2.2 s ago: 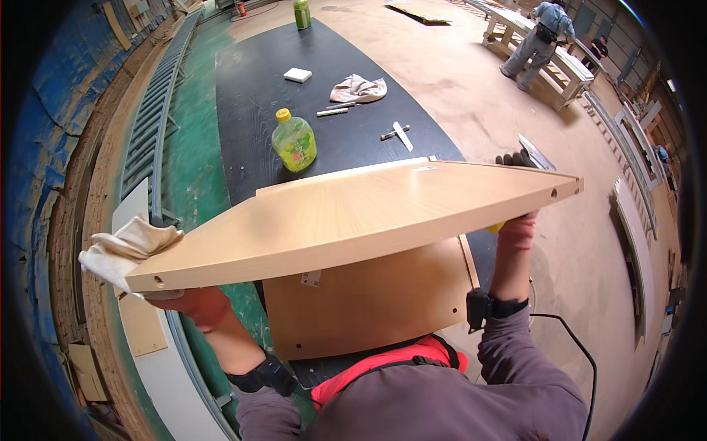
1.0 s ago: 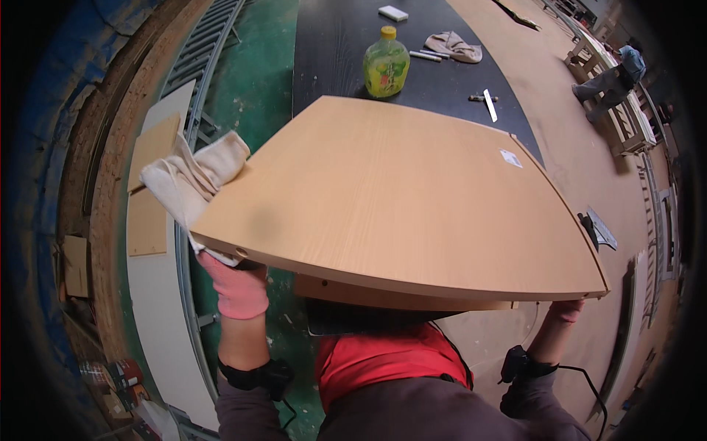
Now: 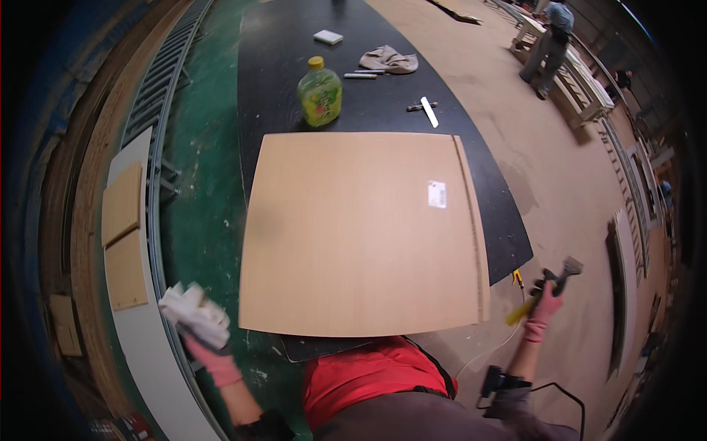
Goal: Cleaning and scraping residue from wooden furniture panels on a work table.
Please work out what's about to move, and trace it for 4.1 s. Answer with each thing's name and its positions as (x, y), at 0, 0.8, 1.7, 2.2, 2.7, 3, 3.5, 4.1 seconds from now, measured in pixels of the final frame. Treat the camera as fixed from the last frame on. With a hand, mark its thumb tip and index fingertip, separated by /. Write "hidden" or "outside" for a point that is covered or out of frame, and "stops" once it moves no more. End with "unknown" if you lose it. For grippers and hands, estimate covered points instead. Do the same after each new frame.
white cleaning rag: (197, 312) (451, 396) (362, 151) (367, 153) (370, 154) (367, 154) (362, 160) (355, 169)
metal scraper with yellow handle: (547, 289) (520, 358) (480, 315) (488, 248) (481, 171) (485, 168) (484, 160) (454, 151)
left hand: (187, 315)/(197, 300) (442, 377)/(454, 373) (355, 160)/(348, 144) (360, 166)/(354, 147) (362, 171)/(357, 151) (362, 175)/(357, 154) unknown
right hand: (547, 280)/(549, 273) (522, 357)/(535, 342) (475, 320)/(478, 307) (485, 251)/(483, 240) (480, 171)/(475, 168) (484, 167)/(476, 160) (485, 164)/(474, 154) (453, 154)/(437, 147)

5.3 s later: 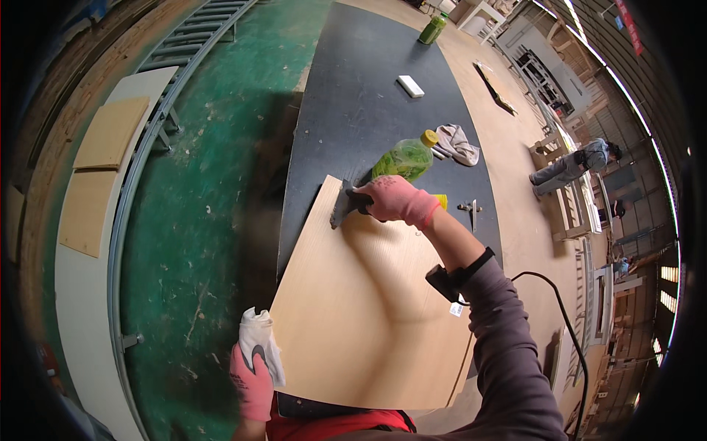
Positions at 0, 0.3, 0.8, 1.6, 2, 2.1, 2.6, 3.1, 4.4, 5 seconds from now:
white cleaning rag: (258, 336) (259, 332) (294, 339) (324, 337) (323, 337) (323, 337) (324, 336) (326, 338) (322, 342) (190, 368)
metal scraper with yellow handle: (376, 202) (372, 206) (485, 362) (472, 385) (469, 385) (469, 386) (468, 386) (467, 384) (449, 383) (370, 380)
left hand: (256, 354)/(242, 340) (256, 347)/(242, 334) (286, 359)/(269, 346) (315, 353)/(306, 341) (314, 351)/(305, 339) (314, 351)/(305, 339) (315, 352)/(306, 340) (317, 353)/(308, 341) (312, 359)/(297, 346) (187, 378)/(179, 369)
right hand: (368, 205)/(354, 192) (372, 212)/(357, 194) (484, 367)/(473, 364) (462, 395)/(454, 391) (461, 394)/(450, 391) (462, 394)/(452, 391) (462, 393)/(452, 392) (460, 392)/(449, 391) (437, 396)/(430, 391) (349, 396)/(346, 386)

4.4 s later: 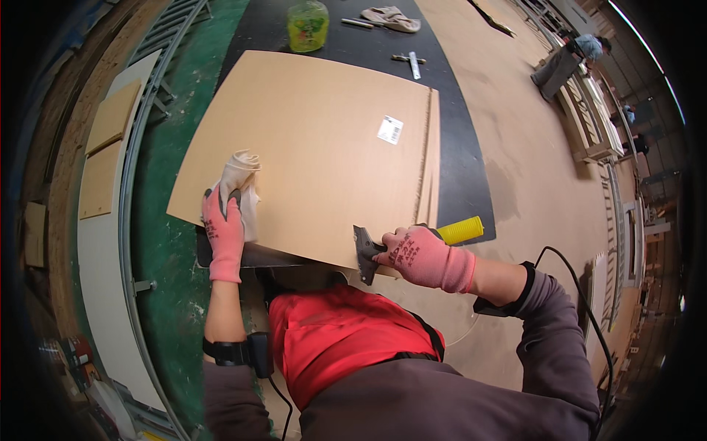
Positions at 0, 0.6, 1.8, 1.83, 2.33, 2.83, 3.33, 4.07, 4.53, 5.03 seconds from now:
white cleaning rag: (240, 182) (152, 252) (182, 215) (182, 215) (185, 212) (187, 196) (188, 177) (274, 51) (189, 277) (168, 149)
metal scraper with yellow handle: (407, 246) (279, 214) (201, 245) (203, 245) (198, 236) (222, 160) (271, 59) (380, 162) (402, 59) (380, 47)
left hand: (229, 201)/(215, 186) (146, 259)/(145, 256) (172, 223)/(173, 216) (172, 222)/(173, 216) (175, 219)/(175, 212) (176, 204)/(177, 196) (174, 190)/(176, 179) (268, 62)/(265, 53) (180, 293)/(178, 277) (156, 160)/(166, 150)
right hand: (388, 264)/(381, 259) (254, 236)/(258, 229) (188, 249)/(187, 227) (189, 249)/(189, 227) (185, 232)/(189, 215) (210, 148)/(216, 145) (260, 45)/(267, 49) (378, 135)/(382, 132) (393, 51)/(393, 40) (345, 51)/(352, 33)

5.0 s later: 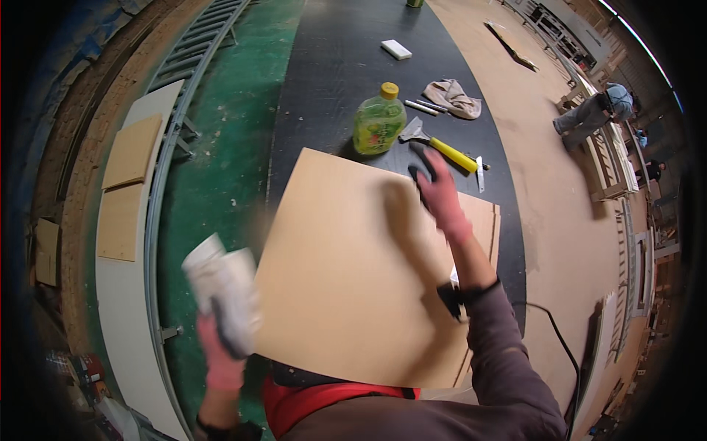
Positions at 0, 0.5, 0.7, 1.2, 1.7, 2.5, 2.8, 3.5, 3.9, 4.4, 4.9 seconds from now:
light wooden panel with barcode label: (376, 270) (376, 270) (376, 270) (376, 270) (376, 270) (377, 283) (397, 293) (443, 386) outside outside outside
white cleaning rag: (224, 287) (409, 248) (469, 186) (277, 357) (489, 379) (480, 340) (441, 413) outside outside outside outside
left hand: (214, 303)/(220, 285) (345, 311)/(327, 266) (195, 305)/(193, 285) (225, 282)/(230, 273) (250, 255)/(254, 254) (225, 271)/(242, 263) (247, 268)/(242, 241) (494, 326)/(493, 315) (433, 432)/(423, 433) outside outside
right hand: (414, 173)/(423, 148) (397, 253)/(405, 231) (457, 205)/(459, 198) (291, 370)/(273, 356) (483, 386)/(484, 383) (470, 345)/(463, 344) (438, 410)/(431, 404) outside outside outside outside

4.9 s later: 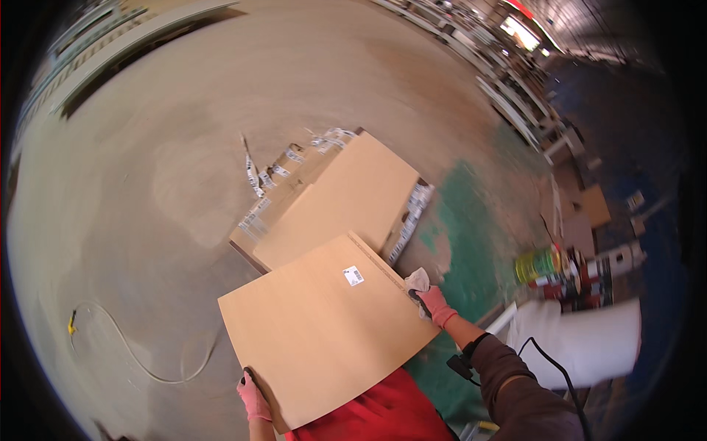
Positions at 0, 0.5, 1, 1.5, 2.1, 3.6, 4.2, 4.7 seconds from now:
light wooden panel with barcode label: (323, 329) (331, 265) (320, 261) (320, 255) (317, 263) (312, 254) (319, 254) (313, 245)
white cleaning rag: (418, 282) (388, 205) (380, 214) (391, 214) (376, 249) (355, 309) (360, 307) (350, 306)
left hand: (243, 371)/(251, 375) (303, 313)/(310, 318) (303, 310)/(301, 313) (303, 304)/(302, 302) (303, 322)/(304, 320) (295, 295)/(293, 296) (304, 291)/(300, 294) (294, 280)/(292, 282)
right hand: (411, 293)/(420, 293) (386, 212)/(391, 211) (380, 220)/(383, 217) (392, 217)/(395, 212) (379, 252)/(378, 247) (352, 304)/(348, 309) (357, 302)/(352, 309) (344, 307)/(343, 303)

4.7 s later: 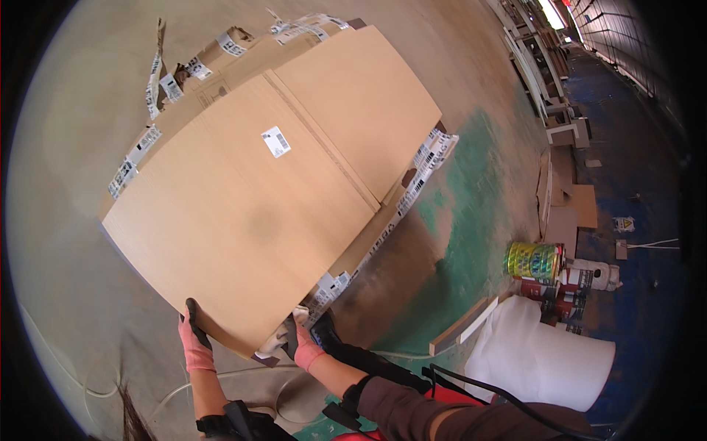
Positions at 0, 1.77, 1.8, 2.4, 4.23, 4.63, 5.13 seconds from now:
light wooden panel with barcode label: (237, 207) (250, 207) (249, 208) (246, 204) (183, 278) (183, 278) hidden
white cleaning rag: (287, 329) (380, 225) (378, 228) (356, 225) (317, 434) hidden hidden
left hand: (189, 301)/(191, 296) (199, 341)/(204, 338) (199, 342)/(203, 339) (204, 336)/(207, 331) outside outside outside
right hand: (278, 331)/(278, 323) (380, 210)/(374, 221) (380, 215)/(375, 226) (354, 214)/(353, 229) (305, 428)/(305, 415) unknown

